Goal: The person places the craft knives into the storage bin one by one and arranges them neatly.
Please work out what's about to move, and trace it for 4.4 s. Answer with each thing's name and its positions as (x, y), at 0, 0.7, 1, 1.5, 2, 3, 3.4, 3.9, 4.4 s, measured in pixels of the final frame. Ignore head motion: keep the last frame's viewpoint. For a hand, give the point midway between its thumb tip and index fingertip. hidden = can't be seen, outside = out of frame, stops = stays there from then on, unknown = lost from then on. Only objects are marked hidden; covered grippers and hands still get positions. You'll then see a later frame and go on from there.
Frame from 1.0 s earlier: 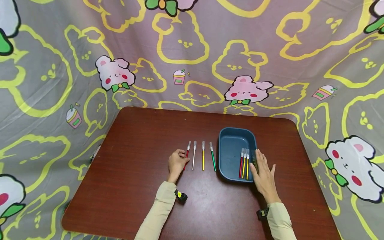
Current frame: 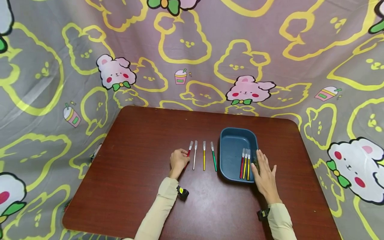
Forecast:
red craft knife: (188, 155) (192, 153) (198, 151) (206, 151) (213, 151) (232, 154) (236, 156) (239, 159) (240, 162)
left hand: (188, 157) (192, 154) (198, 153) (206, 152) (214, 152) (232, 155) (237, 158) (239, 160) (240, 162)

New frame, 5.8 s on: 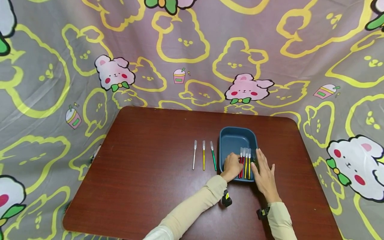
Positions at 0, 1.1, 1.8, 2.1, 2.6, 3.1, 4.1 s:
left hand: (241, 160) (240, 149) (223, 147) (212, 146) (201, 149) (194, 151) (194, 153)

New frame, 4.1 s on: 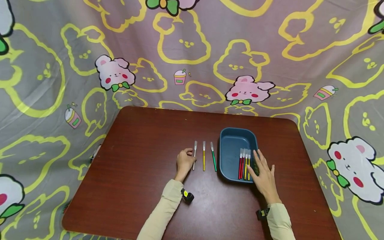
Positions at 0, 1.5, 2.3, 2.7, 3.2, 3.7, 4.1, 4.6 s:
silver craft knife: (195, 155) (195, 155) (196, 154) (199, 153) (204, 150) (211, 149) (218, 151) (224, 152)
left hand: (194, 154) (195, 155) (196, 153) (199, 153) (203, 150) (210, 149) (218, 151) (224, 152)

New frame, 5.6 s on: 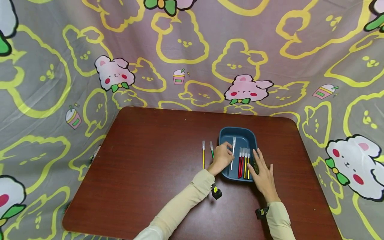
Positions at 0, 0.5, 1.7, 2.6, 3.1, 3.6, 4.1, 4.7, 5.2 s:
silver craft knife: (233, 153) (236, 157) (238, 162) stops
left hand: (233, 153) (235, 156) (238, 161) (237, 160) (237, 160) (236, 159) (236, 156) (230, 152) (222, 151)

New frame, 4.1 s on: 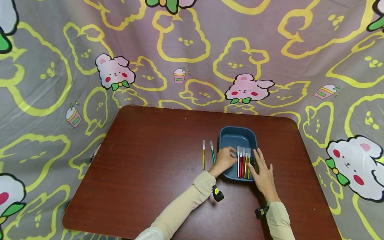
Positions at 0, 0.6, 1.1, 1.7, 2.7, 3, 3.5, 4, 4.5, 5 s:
left hand: (236, 156) (231, 151) (223, 150) (216, 150) (205, 152) (204, 153) (205, 153) stops

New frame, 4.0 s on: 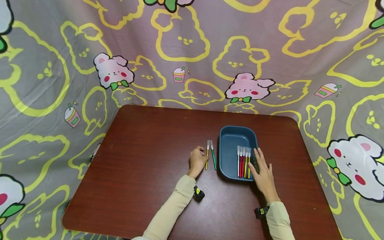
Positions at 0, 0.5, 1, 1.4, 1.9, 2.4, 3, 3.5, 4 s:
gold craft knife: (208, 155) (206, 155) (206, 154) (205, 154) (211, 152) (217, 150) (225, 150) (231, 153) (235, 157)
left hand: (206, 154) (206, 154) (207, 154) (207, 153) (213, 152) (218, 150) (225, 149) (231, 152) (235, 158)

